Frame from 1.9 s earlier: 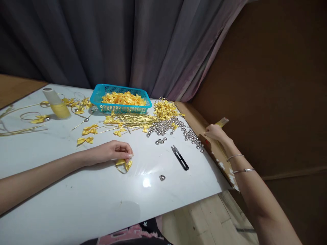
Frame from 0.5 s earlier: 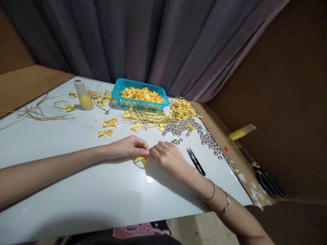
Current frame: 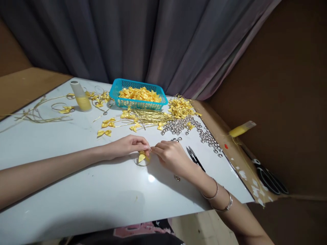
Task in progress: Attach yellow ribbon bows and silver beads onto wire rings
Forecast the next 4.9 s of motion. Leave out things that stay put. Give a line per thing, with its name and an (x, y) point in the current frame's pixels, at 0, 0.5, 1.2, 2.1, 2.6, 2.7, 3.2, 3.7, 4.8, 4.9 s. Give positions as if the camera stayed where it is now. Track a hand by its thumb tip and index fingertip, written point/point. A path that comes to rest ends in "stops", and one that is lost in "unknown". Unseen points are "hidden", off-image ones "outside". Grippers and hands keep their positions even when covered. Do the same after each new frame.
yellow ribbon bow on a wire ring: (143, 158) (146, 155) (147, 157) (146, 161) (146, 161) (146, 161) (146, 166) (147, 168) (145, 170) (145, 171)
left hand: (151, 147)/(150, 153) (143, 150)/(150, 152) (139, 157)/(146, 162) (140, 158)/(145, 159) (140, 158)/(145, 158) (140, 159)/(145, 157) (142, 159)/(136, 161) (142, 164)/(140, 166) (139, 161)/(137, 168) (138, 162)/(138, 169)
right hand: (161, 151)/(153, 154) (163, 153)/(153, 153) (155, 150)/(153, 155) (157, 155)/(153, 158) (157, 157)/(154, 161) (158, 158)/(155, 162) (157, 161)/(152, 165) (155, 158)/(154, 165) (156, 168)/(153, 175) (155, 168)/(152, 176)

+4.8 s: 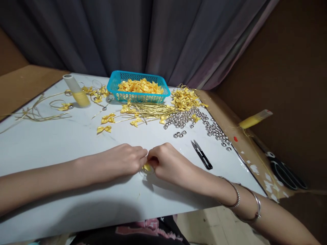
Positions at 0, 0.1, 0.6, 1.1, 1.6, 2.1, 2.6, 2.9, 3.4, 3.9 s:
yellow ribbon bow on a wire ring: (147, 167) (146, 167) (151, 164) (153, 165) (154, 167) (152, 170) (143, 183) (144, 180) (146, 176) (144, 172)
left hand: (139, 158)/(138, 165) (139, 159)/(139, 165) (142, 163)/(141, 164) (144, 168)/(143, 167) (144, 170)/(144, 167) (144, 165)/(142, 170) (138, 175)/(136, 182) (133, 176)/(132, 181) (142, 177)/(137, 178) (138, 170)/(133, 171)
right hand: (158, 164)/(155, 172) (157, 165)/(153, 173) (163, 160)/(154, 158) (160, 157)/(151, 162) (158, 155)/(153, 159) (166, 172)/(155, 174) (151, 181)/(145, 184) (143, 187)/(142, 184) (161, 178)/(147, 178) (150, 164)/(150, 168)

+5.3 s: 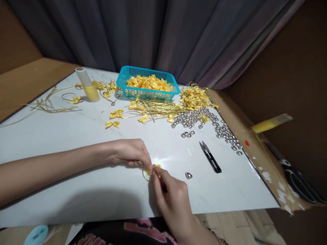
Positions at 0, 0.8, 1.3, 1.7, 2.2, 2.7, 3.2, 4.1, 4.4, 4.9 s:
yellow ribbon bow on a wire ring: (151, 171) (152, 171) (152, 169) (152, 169) (157, 171) (160, 170) (160, 170) (160, 166) (159, 164) (163, 167)
left hand: (154, 170)/(149, 171) (153, 170)/(144, 170) (155, 172)/(142, 168) (153, 168)/(147, 172) (148, 174)/(154, 181) (152, 168)/(158, 173) (154, 169)/(158, 172) (151, 168)/(154, 187) (150, 164)/(153, 182) (152, 174)/(156, 180)
right hand: (158, 173)/(151, 168) (158, 172)/(149, 170) (160, 171)/(152, 171) (159, 171)/(153, 173) (164, 164)/(163, 170) (165, 164)/(165, 170) (165, 163)/(165, 167) stops

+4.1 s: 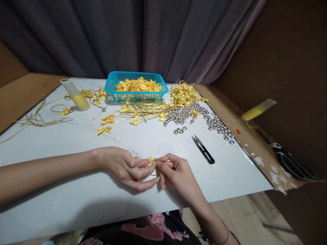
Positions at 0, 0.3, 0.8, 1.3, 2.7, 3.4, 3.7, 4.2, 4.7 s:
yellow ribbon bow on a wire ring: (152, 164) (151, 163) (156, 164) (153, 172) (151, 175) stops
left hand: (143, 167)/(148, 185) (142, 163)/(148, 181) (145, 172)/(150, 178) (147, 176)/(150, 174) (148, 170)/(149, 173) (150, 171)/(144, 178) (145, 173)/(145, 180) (144, 177)/(145, 185) (147, 171)/(146, 179)
right hand: (155, 160)/(156, 166) (156, 159)/(157, 165) (156, 159)/(156, 164) (157, 162)/(156, 167) (160, 179)/(152, 182) (159, 179)/(151, 181) (159, 178)/(151, 183) (158, 182)/(150, 184) (158, 179)/(152, 185)

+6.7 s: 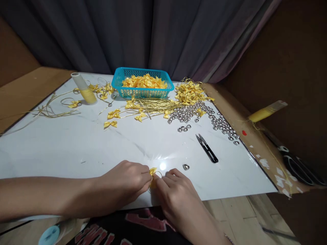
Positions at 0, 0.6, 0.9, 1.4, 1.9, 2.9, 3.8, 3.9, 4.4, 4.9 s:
yellow ribbon bow on a wire ring: (154, 178) (153, 182) (153, 183) stops
left hand: (150, 177)/(142, 189) (143, 177)/(137, 188) (144, 177)/(138, 189) (145, 177)/(138, 189) (145, 177)/(137, 189) (147, 177)/(140, 187) (143, 177)/(135, 189) stops
right hand: (165, 190)/(154, 190) (167, 176)/(156, 179) (160, 179)/(157, 180) (159, 177)/(154, 183) (157, 180)/(154, 184) (156, 181)/(151, 186) (156, 178)/(151, 184) (156, 177)/(151, 183) (160, 181)/(148, 186) (156, 177)/(151, 185)

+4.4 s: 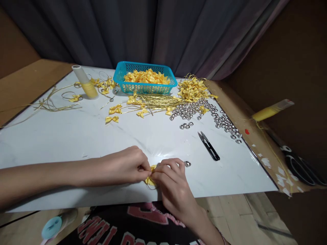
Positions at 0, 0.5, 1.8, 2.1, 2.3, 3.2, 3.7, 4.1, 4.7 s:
yellow ribbon bow on a wire ring: (151, 178) (152, 178) (151, 178) (152, 178) (152, 178) (153, 178) (152, 182) (153, 175) (160, 143)
left hand: (143, 173)/(134, 182) (144, 173)/(135, 184) (143, 174)/(141, 182) (141, 174)/(142, 183) (143, 174)/(139, 184) (141, 175)/(136, 184) (143, 177)/(142, 186) unknown
right hand: (162, 176)/(149, 181) (158, 172)/(152, 180) (157, 175)/(154, 175) (157, 172)/(156, 176) (155, 171)/(155, 177) (164, 167)/(166, 173) (151, 178)/(153, 181) (162, 171)/(158, 181) (166, 137)/(165, 146)

